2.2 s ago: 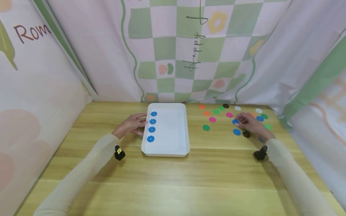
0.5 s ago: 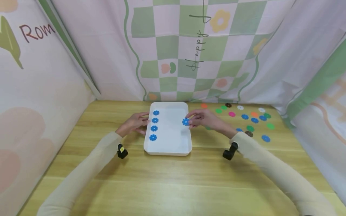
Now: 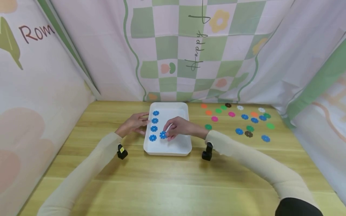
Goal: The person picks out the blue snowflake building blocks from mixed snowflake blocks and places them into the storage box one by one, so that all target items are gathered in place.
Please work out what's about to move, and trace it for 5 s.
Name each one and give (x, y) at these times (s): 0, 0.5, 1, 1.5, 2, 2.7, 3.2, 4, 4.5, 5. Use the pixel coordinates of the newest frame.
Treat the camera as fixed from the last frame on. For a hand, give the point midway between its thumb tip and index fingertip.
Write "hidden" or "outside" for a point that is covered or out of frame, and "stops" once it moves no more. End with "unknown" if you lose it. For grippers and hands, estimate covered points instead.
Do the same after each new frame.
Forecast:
blue snowflake block: (163, 135) (153, 147) stops
blue snowflake block: (239, 131) (239, 131) (239, 131) (239, 131) (239, 131) (239, 131) (239, 131) (239, 130) (238, 128) (228, 124)
right hand: (173, 133) (162, 145) (165, 138) (176, 123) (199, 114) (233, 118) (244, 129) (244, 130) (243, 130) (234, 124)

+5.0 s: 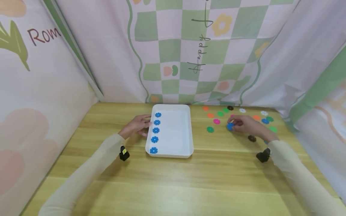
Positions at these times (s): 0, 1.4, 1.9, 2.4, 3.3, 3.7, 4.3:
blue snowflake block: (230, 127) (169, 114) (166, 115) stops
right hand: (236, 126) (178, 114) (175, 115) (179, 112) (208, 103) (228, 103) (249, 107)

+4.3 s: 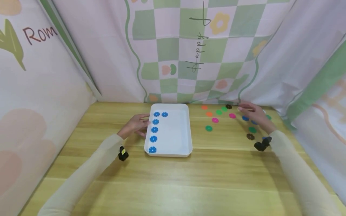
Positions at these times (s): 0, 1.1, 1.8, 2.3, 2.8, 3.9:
blue snowflake block: (245, 118) (245, 118) (241, 117) (238, 119) (217, 114) (166, 120)
right hand: (247, 106) (251, 118) (246, 117) (244, 117) (226, 113) (176, 119)

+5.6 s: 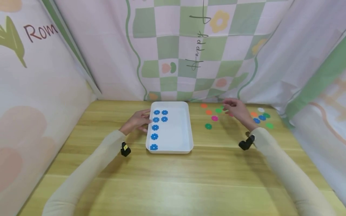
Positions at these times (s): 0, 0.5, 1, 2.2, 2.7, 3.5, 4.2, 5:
blue snowflake block: (265, 138) (265, 138) (265, 138) (266, 136) (259, 131) (209, 120) (174, 123) (165, 127)
right hand: (230, 103) (260, 108) (270, 128) (273, 138) (265, 132) (215, 118) (182, 121) (173, 125)

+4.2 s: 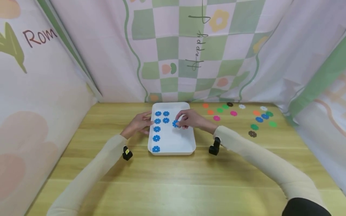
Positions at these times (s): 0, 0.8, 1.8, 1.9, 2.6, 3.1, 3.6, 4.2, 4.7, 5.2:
blue snowflake block: (176, 124) (166, 128) stops
blue snowflake block: (259, 119) (259, 119) (259, 119) (259, 119) (259, 119) (259, 119) (259, 119) (255, 119) (253, 118) (251, 115)
right hand: (183, 122) (174, 126) (198, 110) (206, 110) (244, 109) (265, 113) (265, 119) (264, 120) (260, 118) (259, 114)

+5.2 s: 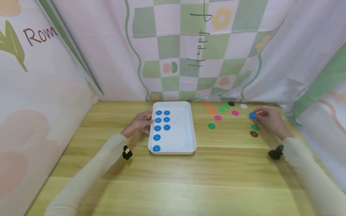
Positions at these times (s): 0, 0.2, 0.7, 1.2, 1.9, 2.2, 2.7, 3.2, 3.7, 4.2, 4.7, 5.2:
blue snowflake block: (252, 115) (249, 113) (231, 110) (198, 115) (171, 130) (168, 134) stops
right hand: (261, 114) (259, 112) (241, 110) (208, 114) (181, 129) (177, 131) (178, 132) (190, 117) (223, 104) (252, 104) (275, 106) (273, 116)

